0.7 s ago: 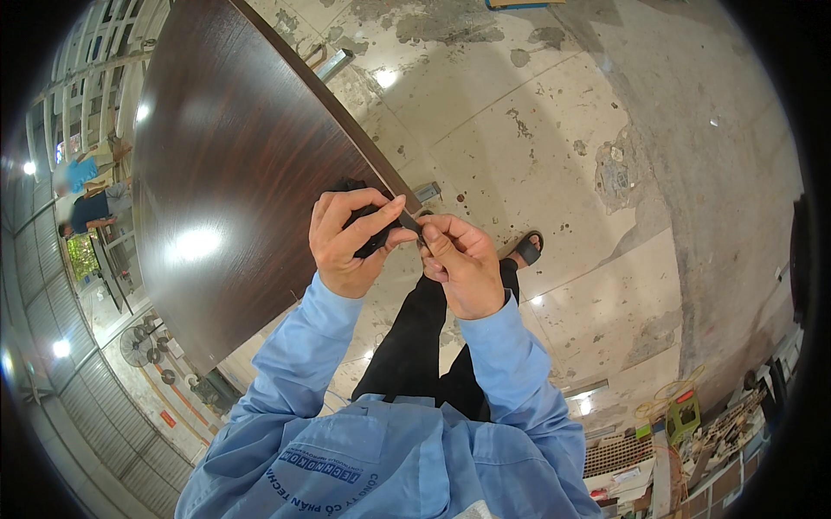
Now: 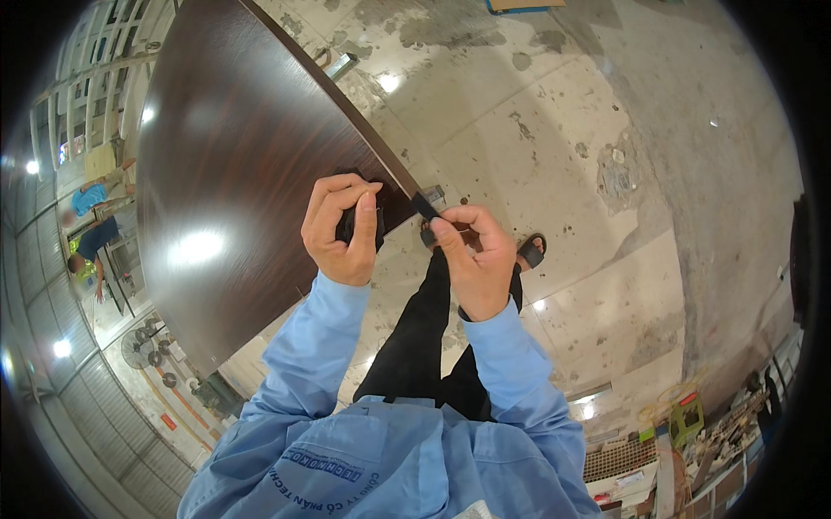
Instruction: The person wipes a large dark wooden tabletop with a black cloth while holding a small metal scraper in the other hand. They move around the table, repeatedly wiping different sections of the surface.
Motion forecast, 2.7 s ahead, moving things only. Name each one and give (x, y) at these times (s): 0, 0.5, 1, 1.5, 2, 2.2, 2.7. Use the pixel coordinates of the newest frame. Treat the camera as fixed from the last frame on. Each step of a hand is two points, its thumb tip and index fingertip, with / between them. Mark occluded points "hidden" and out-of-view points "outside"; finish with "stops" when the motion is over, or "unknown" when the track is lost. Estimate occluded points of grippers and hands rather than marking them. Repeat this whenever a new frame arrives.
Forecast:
black cloth: (356, 218) (355, 214) (357, 212) (383, 197) (361, 211) (323, 212) (354, 215)
small metal scraper: (428, 211) (445, 193) (432, 197) (465, 187) (451, 193) (434, 207) (532, 214)
left hand: (371, 195)/(374, 187) (372, 191)/(373, 183) (374, 191)/(375, 183) (423, 213)/(416, 192) (387, 238)/(405, 228) (348, 207)/(342, 192) (378, 224)/(369, 193)
right hand: (439, 221)/(442, 216) (443, 209)/(448, 212) (438, 203)/(441, 207) (459, 190)/(464, 194) (458, 210)/(458, 198) (461, 211)/(446, 205) (527, 228)/(530, 226)

